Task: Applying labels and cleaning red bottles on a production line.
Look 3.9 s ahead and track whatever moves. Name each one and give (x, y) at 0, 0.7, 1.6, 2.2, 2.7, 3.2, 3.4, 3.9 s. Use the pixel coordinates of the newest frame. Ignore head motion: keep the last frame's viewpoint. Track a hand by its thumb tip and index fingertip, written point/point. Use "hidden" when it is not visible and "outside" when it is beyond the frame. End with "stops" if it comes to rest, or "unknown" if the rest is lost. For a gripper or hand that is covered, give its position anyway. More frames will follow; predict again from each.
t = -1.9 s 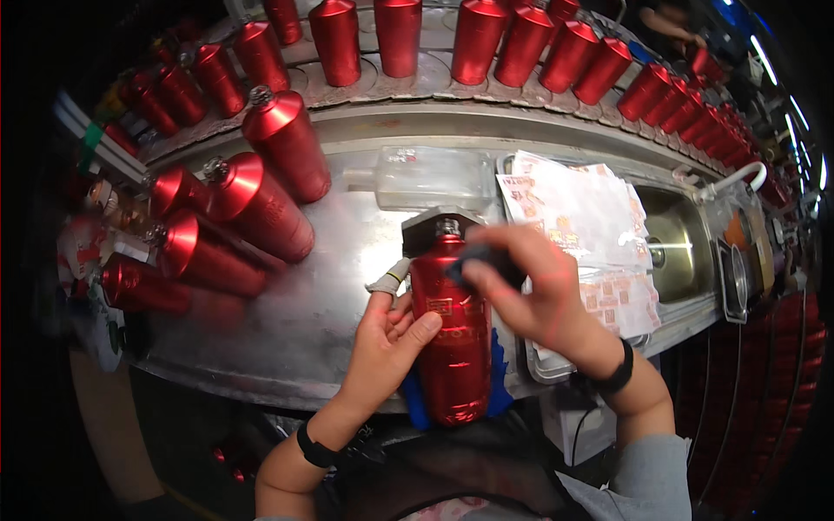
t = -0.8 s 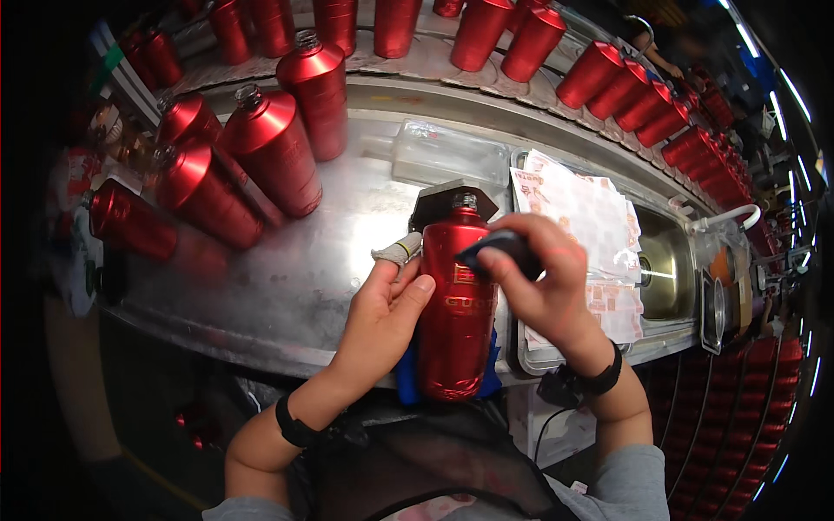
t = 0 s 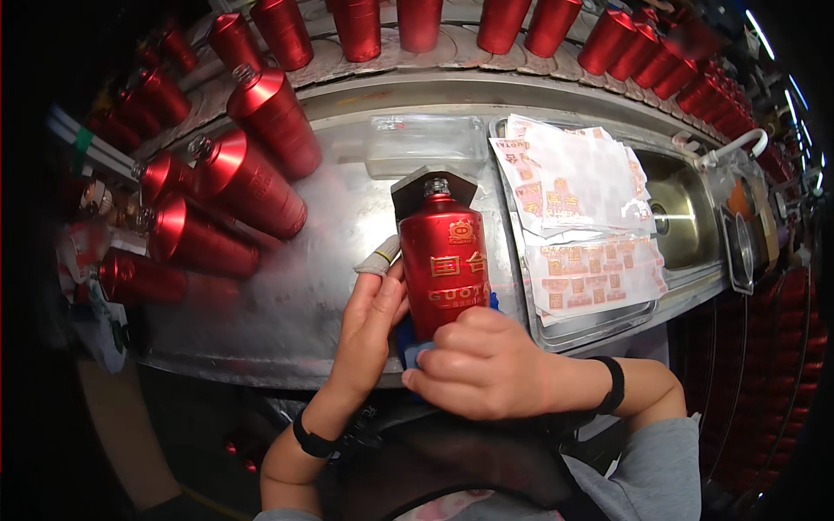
red bottle with gold lettering: (446, 271) (447, 292) (455, 296) (451, 292) stops
blue scraper card: (420, 356) (480, 287) (508, 285) (489, 315) (494, 317) (489, 326) (490, 327) (498, 322)
left hand: (393, 279)/(396, 243) (423, 285)/(402, 241) (465, 300)/(460, 259) (440, 315)/(433, 282) (457, 305)/(453, 272) (442, 289)/(431, 253) (424, 291)/(422, 261) (441, 266)/(438, 233)
right hand: (438, 377)/(415, 370) (482, 273)/(500, 267) (503, 266)/(516, 256) (466, 257)/(481, 265) (471, 264)/(479, 267) (460, 271)/(481, 269) (461, 274)/(479, 270) (472, 261)/(486, 266)

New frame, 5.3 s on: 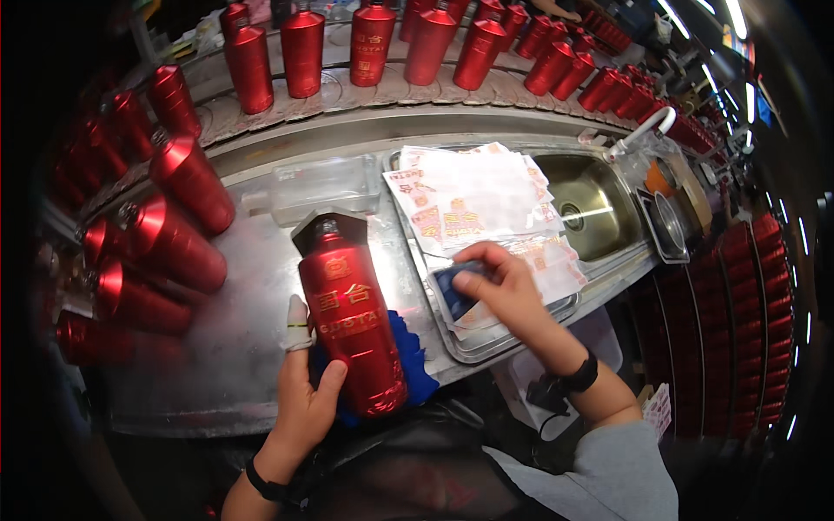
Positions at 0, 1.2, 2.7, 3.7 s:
blue scraper card: (460, 287) (486, 318) hidden (441, 410)
small square gold decal: hidden (422, 306) (366, 362) (367, 359)
left hand: (342, 361)/(302, 303) (321, 361)/(275, 306) (358, 377)/(334, 314) (354, 371)/(306, 312)
right hand: (462, 283)/(462, 269) (450, 296)/(453, 290) (389, 379)/(401, 378) (381, 361)/(403, 342)

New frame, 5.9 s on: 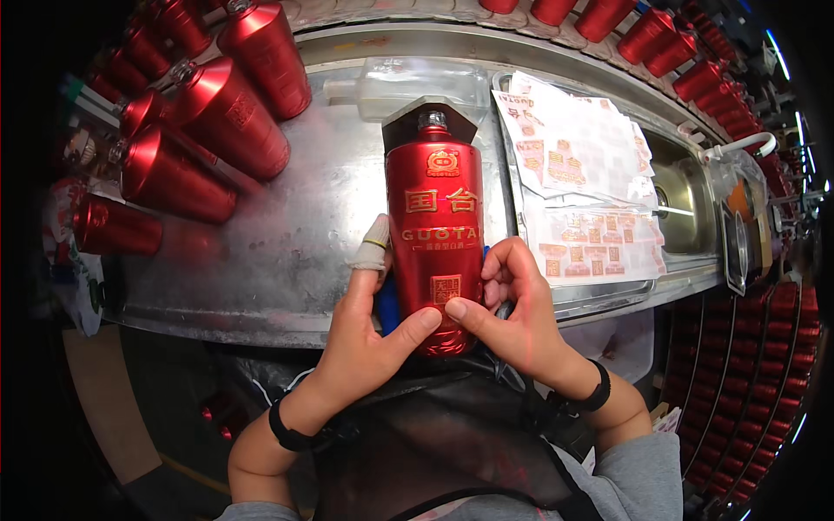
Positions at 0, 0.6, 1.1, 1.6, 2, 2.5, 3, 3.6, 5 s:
blue scraper card: (508, 369) (512, 370) hidden hidden hidden hidden (513, 364) (477, 255) (511, 315)
left hand: (437, 312)/(385, 223) (441, 288)/(387, 207) (434, 312)/(387, 224) (416, 298)/(390, 230) (432, 314)/(391, 227) (443, 306)/(389, 216) (436, 301)/(387, 219) (444, 318)/(391, 228) (435, 354)/(435, 305)
right hand: (449, 302)/(487, 277) (456, 281)/(487, 275) (469, 300)/(490, 284) (467, 309)/(494, 281) (461, 316)/(495, 280) (457, 300)/(489, 283) (466, 277)/(484, 279) (478, 281)/(480, 253) (505, 309)/(525, 295)

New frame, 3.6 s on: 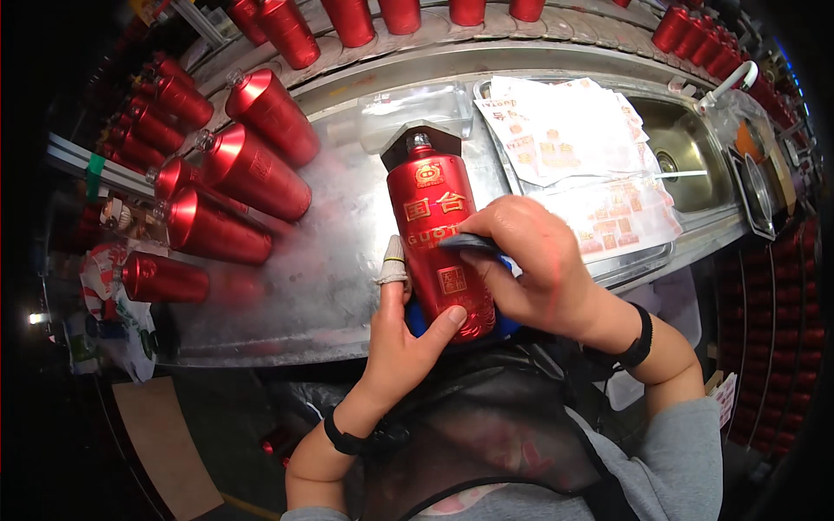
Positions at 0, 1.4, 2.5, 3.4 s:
blue scraper card: (472, 245) (525, 298) (471, 320) (516, 310)
left hand: (462, 309)/(405, 240) (460, 343)/(454, 300) (422, 335)/(418, 294) (455, 314)/(454, 268)
right hand: (479, 268)/(472, 242) (518, 293)/(534, 277) (498, 336)/(478, 330) (524, 327)/(516, 314)

